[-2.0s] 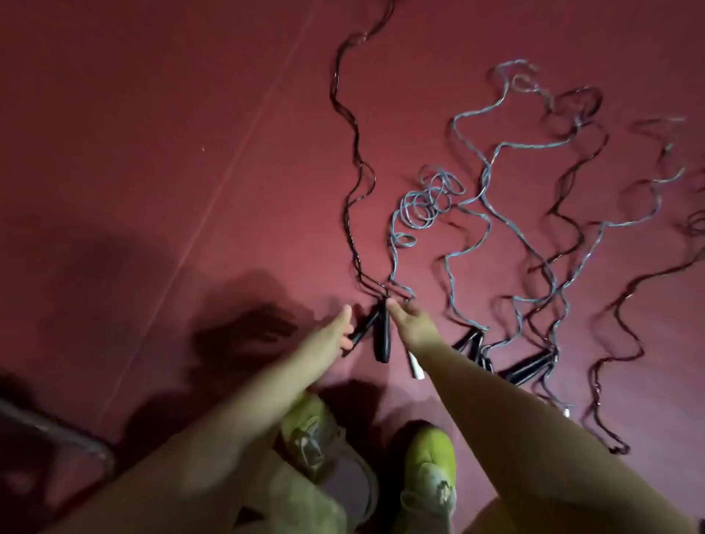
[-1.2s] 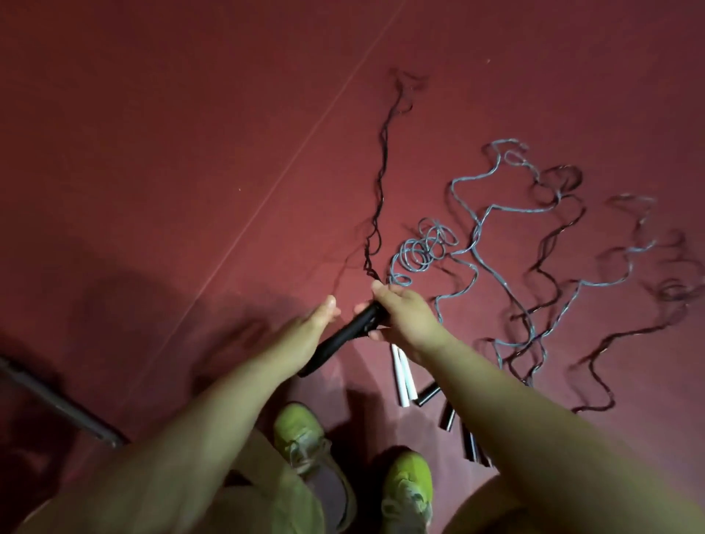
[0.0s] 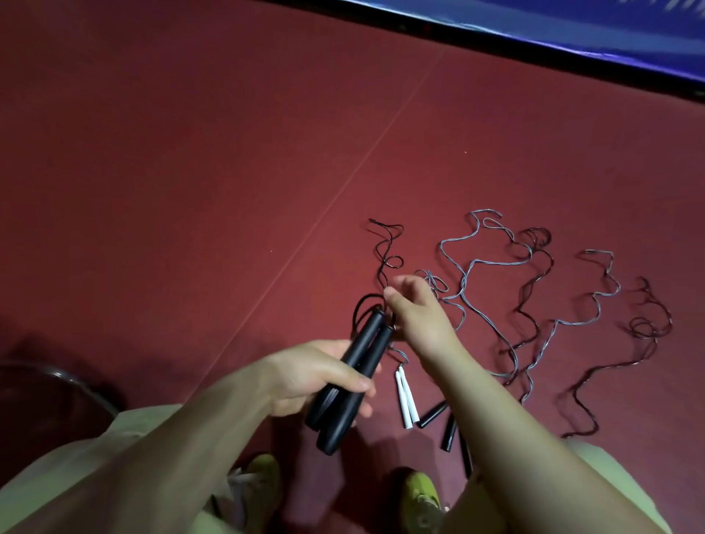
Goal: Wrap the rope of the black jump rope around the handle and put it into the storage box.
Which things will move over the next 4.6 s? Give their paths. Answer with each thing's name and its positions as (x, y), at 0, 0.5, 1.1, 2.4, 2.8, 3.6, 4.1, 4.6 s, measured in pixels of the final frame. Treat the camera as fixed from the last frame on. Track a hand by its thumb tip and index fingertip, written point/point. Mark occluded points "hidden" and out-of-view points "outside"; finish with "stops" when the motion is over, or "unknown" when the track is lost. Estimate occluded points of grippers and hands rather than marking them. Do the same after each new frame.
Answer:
black jump rope with thick handles: (352, 377) (335, 397) (297, 337) (308, 347) (307, 344) (320, 356) (343, 372) (313, 351)
left hand: (367, 393)/(384, 372) (367, 380)/(380, 379) (330, 328)/(339, 312) (353, 317)/(358, 324) (355, 312)/(350, 302) (349, 364)/(346, 351) (378, 369)/(370, 367) (362, 316)/(357, 313)
right hand: (384, 289)/(379, 284) (363, 285)/(357, 335) (327, 332)/(346, 353) (353, 295)/(345, 327) (342, 300)/(356, 331) (350, 343)/(352, 340) (342, 313)/(362, 323) (344, 299)/(328, 311)

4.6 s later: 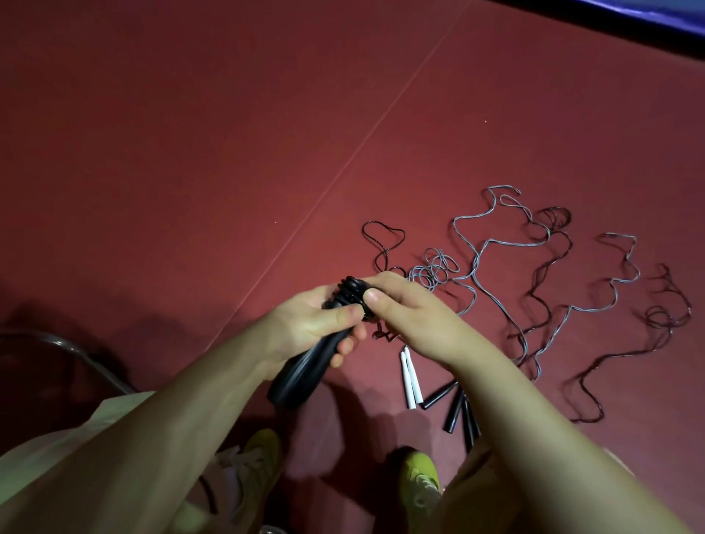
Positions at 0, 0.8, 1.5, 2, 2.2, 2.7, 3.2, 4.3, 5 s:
black jump rope with thick handles: (322, 345) (337, 319) (315, 315) (357, 386) (361, 384) (334, 314) (336, 312) (345, 325) (344, 306)
left hand: (379, 309)/(371, 303) (361, 311)/(365, 330) (339, 309)/(319, 331) (380, 406)/(348, 403) (376, 412)/(368, 407) (362, 296)/(362, 322) (358, 318)/(327, 324) (358, 285)/(366, 340) (359, 313)/(327, 311)
right hand: (359, 288)/(340, 300) (375, 263)/(357, 314) (358, 328)/(370, 337) (352, 351)/(369, 351) (364, 337)/(385, 350) (371, 277)/(372, 307) (358, 273)/(362, 328) (363, 270)/(361, 316) (357, 278)/(365, 320)

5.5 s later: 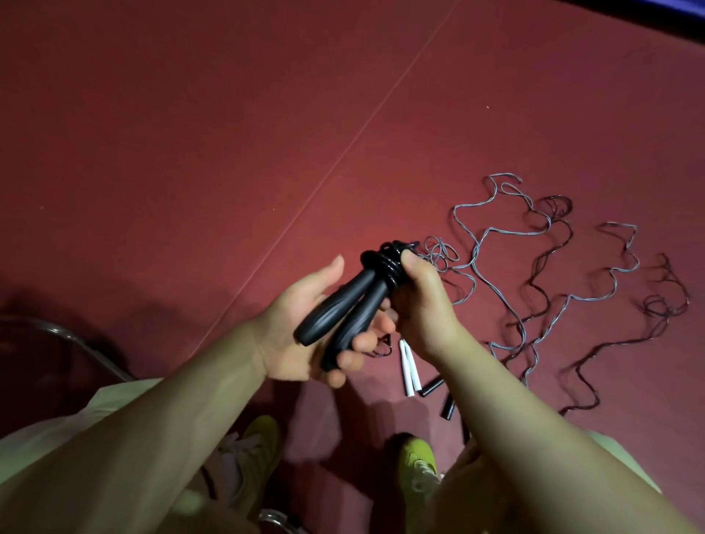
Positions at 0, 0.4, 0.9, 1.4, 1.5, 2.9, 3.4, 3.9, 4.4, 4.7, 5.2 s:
black jump rope with thick handles: (361, 297) (353, 298) (358, 281) (365, 296) (367, 294) (350, 288) (366, 296) (352, 289) (353, 292) (360, 288) (368, 294)
right hand: (392, 261)/(363, 278) (381, 250)/(374, 291) (363, 261)/(348, 306) (379, 275)/(359, 290) (396, 273)/(348, 286) (364, 258)/(360, 306) (384, 260)/(362, 293) (378, 258)/(378, 300) (376, 260)/(357, 307) (374, 258)/(365, 294) (396, 253)/(363, 282)

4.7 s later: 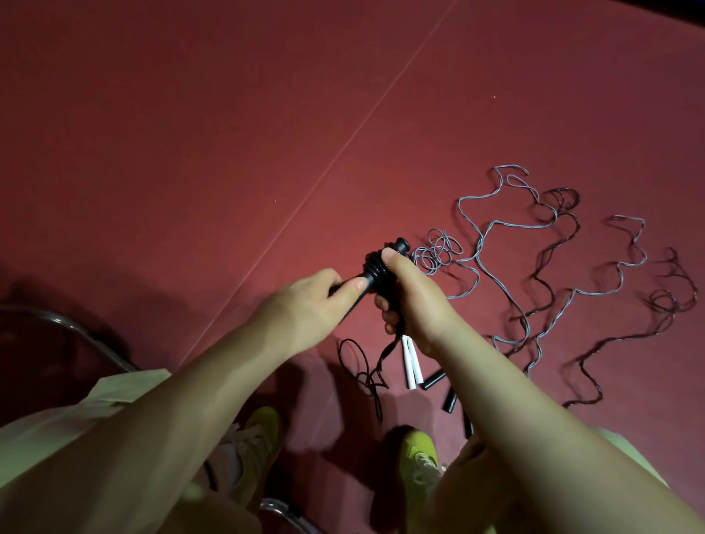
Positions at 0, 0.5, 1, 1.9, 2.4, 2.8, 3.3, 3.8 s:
black jump rope with thick handles: (363, 280) (372, 286) (362, 283) (364, 287) (379, 278) (366, 277) (367, 275) (374, 286)
left hand: (361, 275)/(341, 300) (340, 246)/(414, 324) (349, 249)/(377, 316) (371, 292)/(341, 313) (355, 253)/(415, 325) (349, 252)/(376, 316) (361, 269)/(337, 310) (381, 308)/(364, 317)
right hand: (378, 250)/(368, 286) (402, 244)/(366, 274) (390, 244)/(384, 285) (370, 257)/(371, 301) (417, 233)/(372, 265) (399, 239)/(386, 294) (390, 249)/(372, 306) (371, 254)/(374, 291)

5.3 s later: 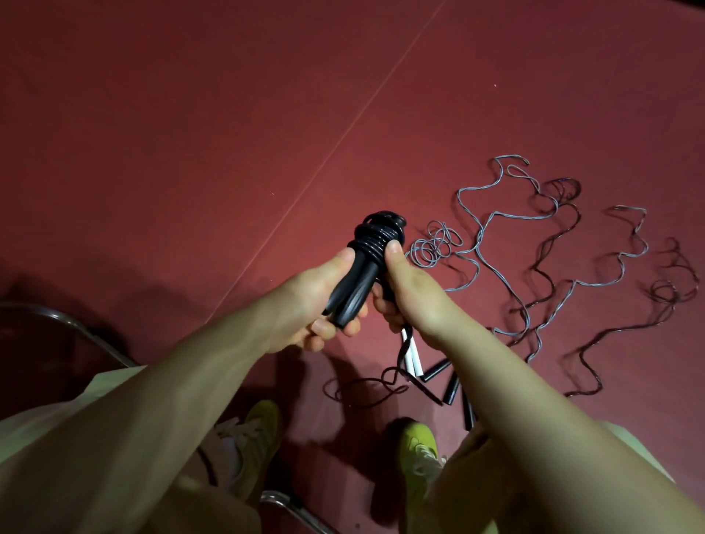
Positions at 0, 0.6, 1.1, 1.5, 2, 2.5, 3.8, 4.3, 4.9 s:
black jump rope with thick handles: (363, 268) (364, 276) (371, 283) (372, 269) (359, 281) (360, 262) (369, 273) (359, 283) (362, 274)
left hand: (351, 245)/(366, 312) (361, 283)/(333, 295) (371, 289)/(377, 311) (343, 239)/(381, 313) (344, 252)/(363, 314) (352, 267)/(335, 301) (371, 292)/(382, 314) (362, 308)/(352, 313) (344, 251)/(359, 311)
right hand: (386, 238)/(377, 291) (368, 249)/(364, 295) (384, 276)/(344, 299) (387, 237)/(347, 275) (375, 254)/(365, 286) (365, 256)/(350, 270) (372, 260)/(364, 270) (360, 271)/(363, 287) (364, 259)/(372, 286)

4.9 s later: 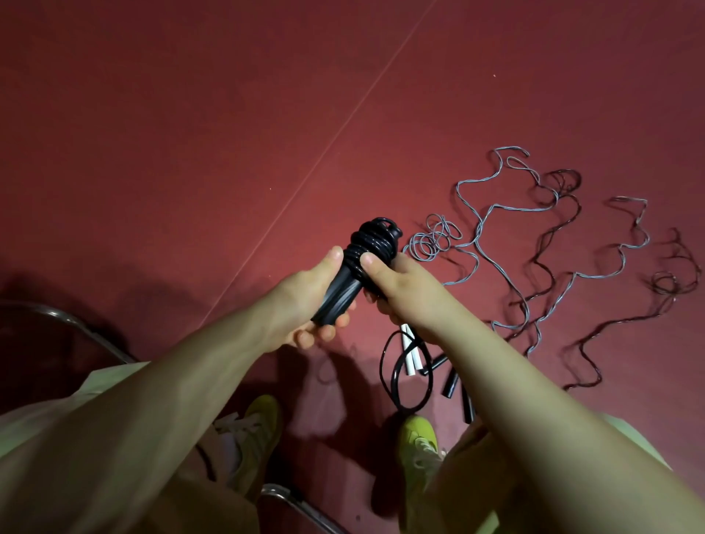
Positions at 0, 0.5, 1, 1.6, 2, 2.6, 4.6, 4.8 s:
black jump rope with thick handles: (357, 268) (364, 254) (376, 264) (358, 267) (362, 270) (363, 267) (364, 243) (336, 228)
left hand: (339, 244)/(355, 305) (351, 260)/(336, 275) (366, 253)/(391, 310) (358, 276)/(362, 296) (362, 277)/(356, 296) (363, 264)/(352, 309) (348, 239)/(376, 276) (319, 223)/(348, 257)
right hand: (360, 252)/(367, 279) (359, 242)/(359, 274) (384, 252)/(357, 261) (370, 242)/(359, 288) (366, 246)/(377, 286) (369, 248)/(352, 294) (379, 253)/(367, 260) (384, 298)/(383, 278)

